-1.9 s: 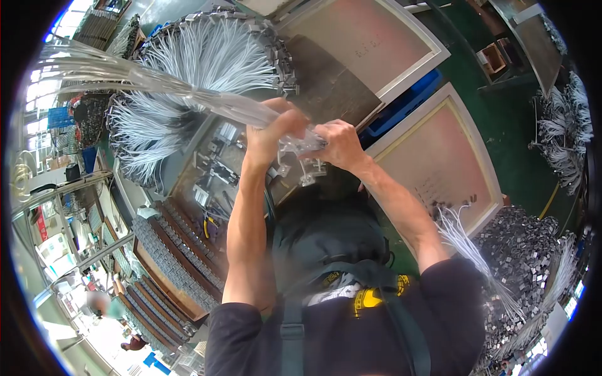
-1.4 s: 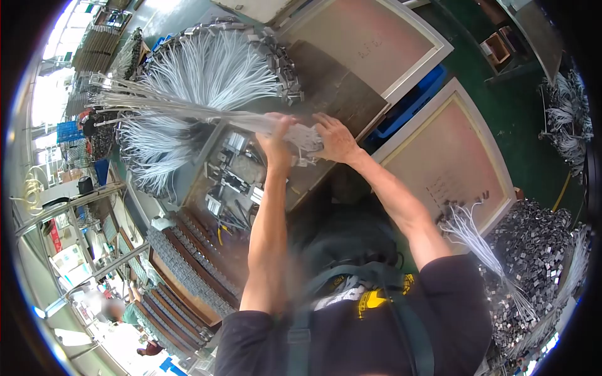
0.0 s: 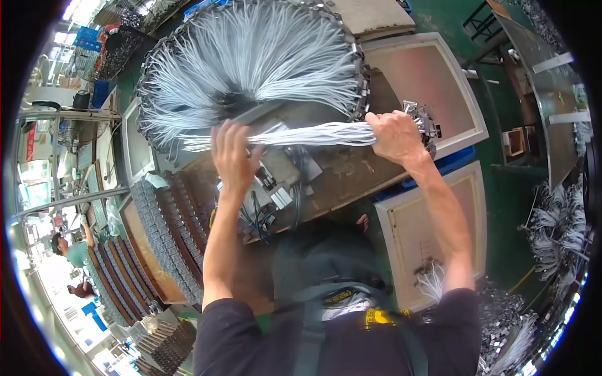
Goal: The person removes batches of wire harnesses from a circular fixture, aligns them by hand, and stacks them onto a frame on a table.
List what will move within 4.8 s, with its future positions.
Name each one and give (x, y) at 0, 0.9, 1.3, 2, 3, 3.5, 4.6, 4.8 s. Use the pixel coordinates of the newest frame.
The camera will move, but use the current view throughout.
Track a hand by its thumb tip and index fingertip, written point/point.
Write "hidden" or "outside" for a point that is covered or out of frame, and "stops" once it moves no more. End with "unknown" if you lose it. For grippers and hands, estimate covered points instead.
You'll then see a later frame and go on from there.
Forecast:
bundle of white wire harnesses: (315, 134) (281, 71) hidden hidden hidden hidden hidden hidden
bundle of white wire harnesses: (435, 285) (435, 285) (435, 285) (460, 319) (375, 155) (379, 156) (396, 153) (402, 155)
left hand: (253, 143)/(246, 134) (262, 98)/(248, 85) (275, 104)/(256, 84) (441, 199)/(449, 186) (445, 236)/(439, 221) (432, 240)/(430, 206) (444, 240)/(442, 205) (453, 245)/(452, 215)
right hand: (379, 133)/(377, 129) (297, 61)/(294, 61) (268, 109)/(259, 96) (448, 299)/(455, 302) (420, 248)/(427, 236) (418, 260)/(421, 254) (437, 248)/(439, 244) (432, 243)/(437, 237)

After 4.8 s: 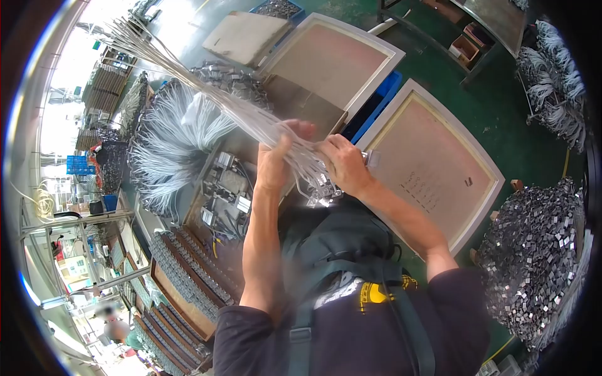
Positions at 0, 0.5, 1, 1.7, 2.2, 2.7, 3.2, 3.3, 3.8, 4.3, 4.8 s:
bundle of white wire harnesses: (240, 113) (227, 118) (226, 128) (198, 158) (163, 156) (155, 131) (181, 125) (188, 124) hidden hidden hidden
left hand: (286, 133)/(295, 118) (280, 125)/(280, 130) (267, 138)/(265, 139) (239, 141)/(246, 142) (180, 175)/(178, 180) (180, 158)/(177, 158) (201, 155)/(197, 150) (196, 148)/(184, 145) (203, 132)/(193, 140) (303, 116)/(286, 92) unknown
right hand: (319, 156)/(315, 146) (366, 113)/(345, 110) (367, 144)/(353, 143) (271, 150)/(266, 142) (211, 119)/(205, 119) (171, 104)/(165, 107) (191, 103)/(191, 104) (194, 104)/(194, 105) (213, 161)/(211, 155) (345, 246)/(353, 238) (414, 339)/(417, 340)

